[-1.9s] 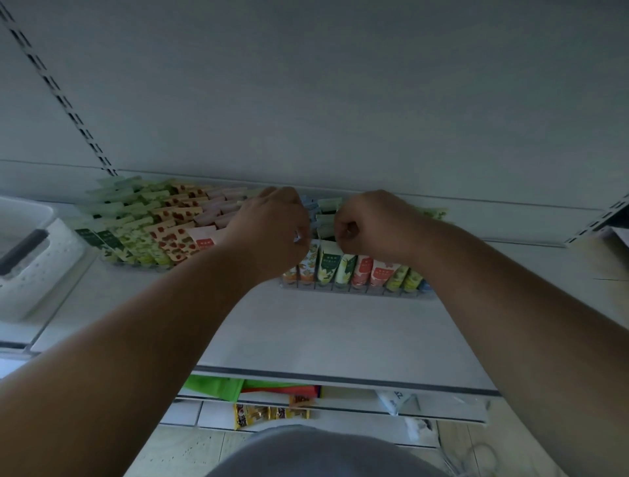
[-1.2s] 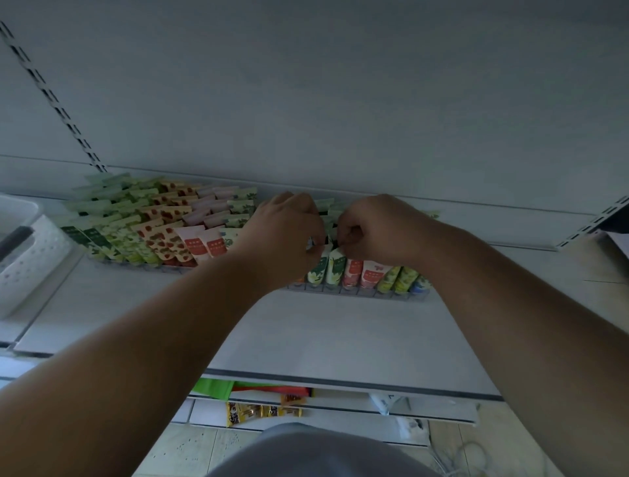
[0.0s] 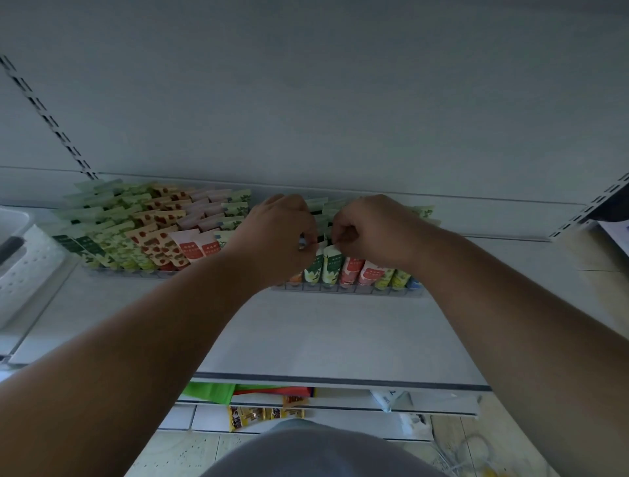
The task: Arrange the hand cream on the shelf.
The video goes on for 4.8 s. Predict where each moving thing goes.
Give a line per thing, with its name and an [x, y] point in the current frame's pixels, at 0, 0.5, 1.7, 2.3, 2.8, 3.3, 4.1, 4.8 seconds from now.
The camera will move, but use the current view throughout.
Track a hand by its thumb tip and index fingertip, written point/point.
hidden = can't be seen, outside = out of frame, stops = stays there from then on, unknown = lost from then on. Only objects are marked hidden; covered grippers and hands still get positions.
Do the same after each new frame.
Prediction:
left hand: [312, 243]/[310, 241] [313, 216]/[319, 216] [316, 207]/[314, 208] [335, 194]/[335, 192] [359, 199]/[356, 197] [360, 200]/[357, 191] [351, 213]/[348, 212] [347, 223]/[349, 219]
right hand: [339, 244]/[333, 246] [361, 206]/[361, 204] [341, 212]/[336, 213] [366, 195]/[363, 189] [368, 206]/[372, 204] [373, 203]/[370, 199] [370, 216]/[369, 214] [376, 224]/[374, 222]

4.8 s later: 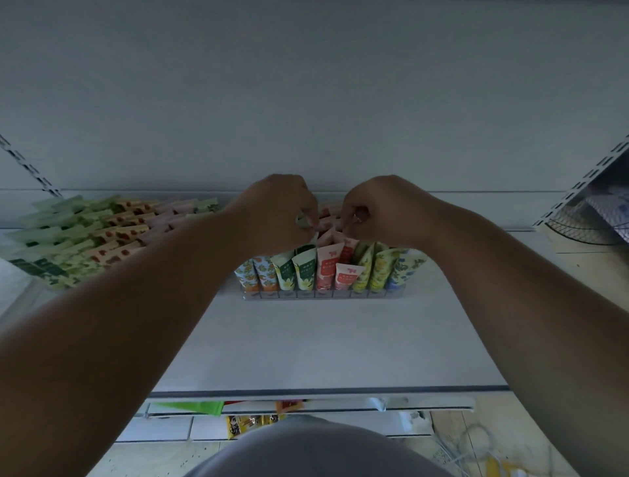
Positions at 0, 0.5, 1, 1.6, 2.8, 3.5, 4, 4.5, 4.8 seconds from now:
left hand: [316, 229]/[319, 224] [323, 227]/[325, 228] [327, 245]/[330, 241] [325, 243]/[322, 240] [321, 246]/[314, 242] [327, 224]/[328, 224] [346, 200]/[344, 194] stops
right hand: [346, 227]/[345, 226] [352, 231]/[343, 232] [356, 259]/[354, 255] [359, 246]/[356, 245] [362, 247]/[358, 246] [373, 218]/[372, 217] [366, 208]/[370, 206] [369, 202]/[369, 200] [363, 198]/[361, 202]

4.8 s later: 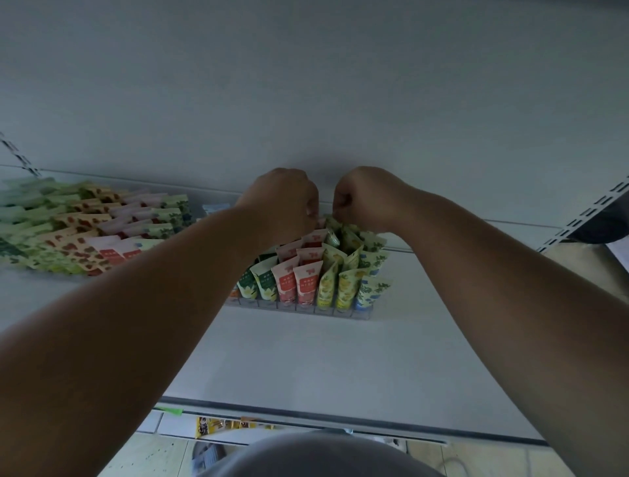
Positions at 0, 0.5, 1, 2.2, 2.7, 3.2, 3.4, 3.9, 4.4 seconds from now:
left hand: [316, 210]/[317, 208] [318, 210]/[314, 206] [335, 207]/[334, 206] [338, 228]/[340, 225] [321, 228]/[320, 225] [330, 229]/[330, 227] [328, 226]/[327, 227] [331, 232]/[333, 228] [314, 236]/[309, 236]
right hand: [338, 211]/[336, 215] [337, 216]/[335, 221] [358, 219]/[354, 220] [359, 234]/[365, 234] [349, 236]/[348, 238] [355, 232]/[355, 231] [363, 233]/[359, 234] [356, 230]/[352, 230] [350, 251]/[347, 252]

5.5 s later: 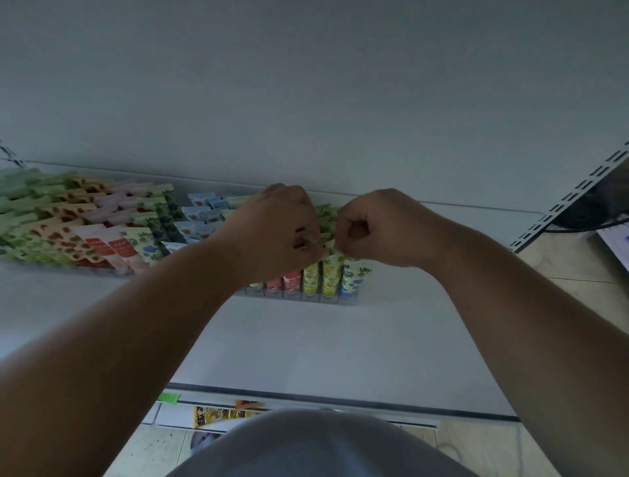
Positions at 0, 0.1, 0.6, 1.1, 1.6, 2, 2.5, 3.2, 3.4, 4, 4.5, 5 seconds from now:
left hand: [326, 249]/[317, 245] [321, 251]/[317, 246] [315, 247]/[319, 249] [339, 205]/[339, 204] [343, 204]/[340, 207] [343, 216]/[340, 211] [342, 218]/[341, 213] [342, 230]/[343, 228] [339, 237]/[341, 232] [238, 251]/[243, 238] [231, 256]/[236, 237] [223, 245]/[229, 241]
right hand: [342, 244]/[340, 245] [345, 256]/[342, 254] [346, 238]/[351, 242] [370, 205]/[368, 202] [369, 212]/[367, 216] [360, 222]/[364, 222] [361, 220]/[360, 223] [364, 238]/[366, 234] [363, 249]/[367, 248] [303, 241]/[307, 239] [279, 245]/[284, 244] [263, 249]/[267, 248]

